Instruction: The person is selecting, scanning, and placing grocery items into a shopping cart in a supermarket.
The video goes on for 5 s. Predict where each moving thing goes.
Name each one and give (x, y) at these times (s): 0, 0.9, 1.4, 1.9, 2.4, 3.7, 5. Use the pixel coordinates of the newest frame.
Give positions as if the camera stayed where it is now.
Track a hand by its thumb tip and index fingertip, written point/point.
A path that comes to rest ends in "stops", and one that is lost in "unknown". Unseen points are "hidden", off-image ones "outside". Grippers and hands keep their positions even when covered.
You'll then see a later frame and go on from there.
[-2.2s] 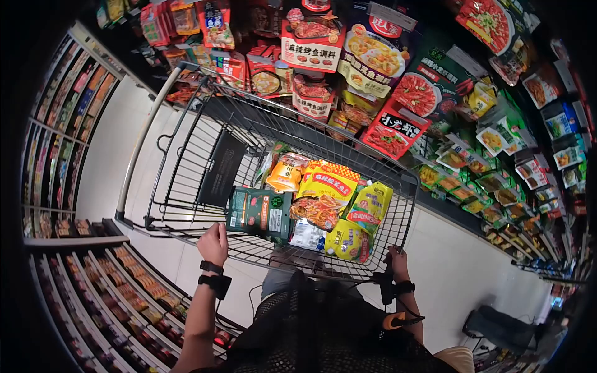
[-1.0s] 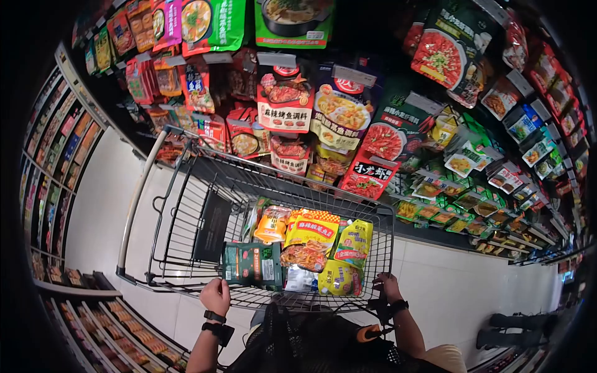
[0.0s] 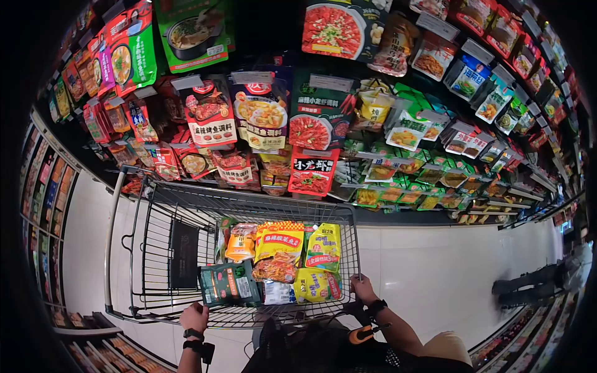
metal shopping cart: (243, 254) (270, 257) (290, 261) (325, 266) (347, 264) (405, 249) (417, 243)
left hand: (206, 304)/(201, 309) (246, 318)/(241, 319) (256, 315)/(252, 321) (275, 319)/(273, 329) (312, 319)/(307, 326) (386, 309)/(383, 313) (403, 302)/(401, 308)
right hand: (350, 274)/(350, 276) (388, 278)/(387, 280) (394, 279)/(393, 281) (407, 282)/(405, 282) (427, 277)/(424, 277) (463, 254)/(459, 260) (468, 249)/(465, 253)

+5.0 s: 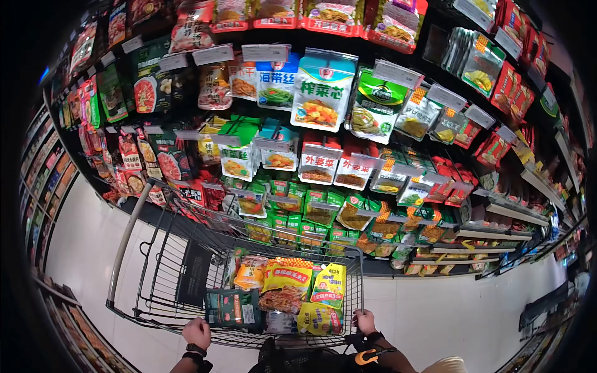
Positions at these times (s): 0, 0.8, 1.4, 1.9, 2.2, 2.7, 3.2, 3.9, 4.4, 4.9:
metal shopping cart: (247, 275) (242, 276) (248, 276) (246, 274) (242, 275) (245, 276) (247, 273) (252, 270) (258, 265) (261, 264)
right hand: (356, 307)/(353, 310) (357, 310)/(354, 312) (359, 308)/(356, 311) (357, 305)/(354, 307) (358, 306)/(355, 308) (358, 310)/(355, 312) (356, 306)/(353, 308) (366, 292)/(367, 297) (389, 193)/(395, 191) (395, 186)/(386, 187)

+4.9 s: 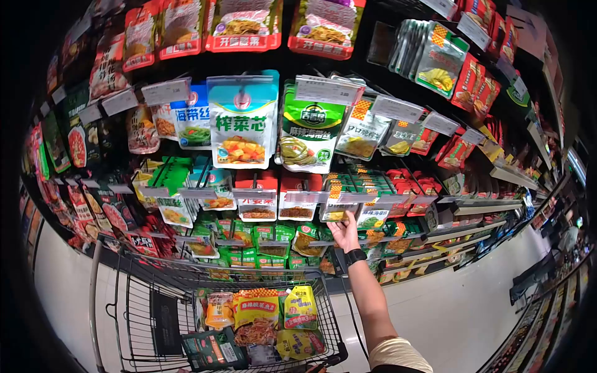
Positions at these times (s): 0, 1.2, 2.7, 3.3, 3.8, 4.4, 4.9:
metal shopping cart: (222, 312) (218, 325) (211, 320) stops
white and green pickled mustard packet: (338, 204) (315, 257) (258, 327) (255, 335) (252, 339) (249, 334) (264, 325)
left hand: (187, 372)/(186, 372) (190, 370)/outside (249, 341)/(245, 341) (250, 343)/(253, 336) (244, 348)/(251, 339) (247, 346)/(251, 339) (255, 341)/(257, 338)
right hand: (347, 209)/(339, 211) (328, 264)/(324, 253) (273, 339)/(268, 332) (272, 344)/(267, 342) (268, 346)/(268, 348) (268, 348)/(265, 343) (279, 340)/(276, 338)

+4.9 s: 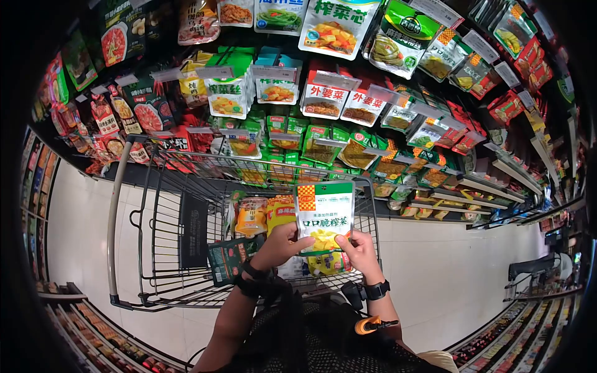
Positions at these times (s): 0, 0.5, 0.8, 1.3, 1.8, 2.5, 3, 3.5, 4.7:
white and green pickled mustard packet: (325, 217) (342, 216) (353, 217) (345, 223) (324, 240) (334, 224) (330, 228) stops
white and green pickled mustard packet: (401, 113) (401, 113) (401, 113) (401, 113) (401, 113) (401, 113) (401, 113) (403, 119) (386, 178)
left hand: (312, 236)/(311, 234) (343, 236)/(336, 234) (358, 237)/(354, 229) (354, 241)/(349, 233) (329, 251)/(327, 252) (299, 263)/(298, 264) (297, 260)/(297, 261) (305, 262)/(306, 263) (337, 230)/(342, 231)
right hand: (336, 237)/(332, 235) (361, 227)/(354, 227) (374, 227)/(369, 228) (367, 232)/(362, 234) (344, 242)/(340, 243) (339, 226)/(340, 229) (358, 182)/(355, 185) (401, 130)/(398, 132) (390, 193)/(386, 184)

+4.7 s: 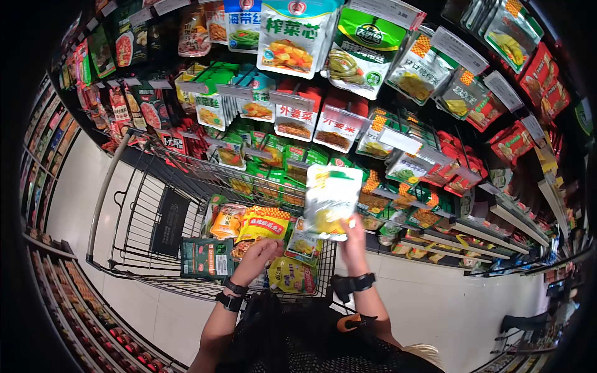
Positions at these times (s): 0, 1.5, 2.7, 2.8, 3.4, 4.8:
white and green pickled mustard packet: (331, 201) (256, 225) (242, 213) (244, 211) (252, 218) (307, 237)
left hand: (275, 244)/(283, 247) (245, 235)/(252, 223) (232, 249)/(238, 239) (232, 247)/(239, 238) (241, 237)/(247, 233) (287, 228)/(292, 229)
right hand: (342, 219)/(341, 209) (277, 247)/(277, 239) (246, 237)/(241, 231) (247, 236)/(241, 230) (258, 234)/(252, 231) (384, 200)/(381, 197)

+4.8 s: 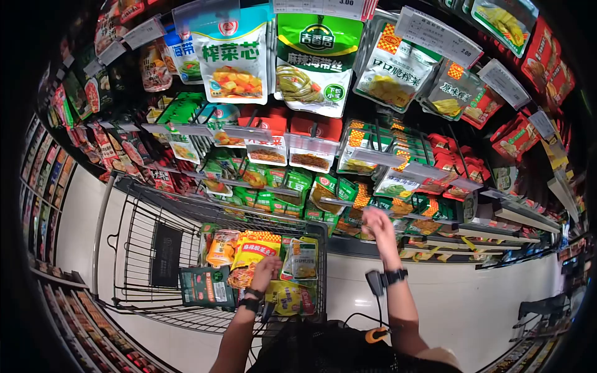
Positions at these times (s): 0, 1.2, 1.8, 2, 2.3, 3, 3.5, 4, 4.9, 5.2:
white and green pickled mustard packet: (359, 151) (331, 229) (254, 282) (239, 287) (227, 292) (243, 270) (267, 271) (299, 269) stops
left hand: (278, 257)/(284, 257) (263, 278)/(275, 275) (253, 298)/(256, 289) (241, 299)/(245, 291) (218, 290)/(225, 282) (225, 257)/(232, 246) (259, 256)/(264, 252) (291, 257)/(286, 258) (205, 323)/(202, 324) (215, 326)/(210, 326)
right hand: (374, 225)/(371, 221) (330, 254)/(331, 239) (275, 289)/(268, 283) (255, 291)/(252, 288) (242, 297)/(238, 289) (255, 270)/(248, 257) (276, 260)/(272, 259) (338, 282)/(333, 282) (319, 294)/(326, 294) (324, 291)/(328, 289)

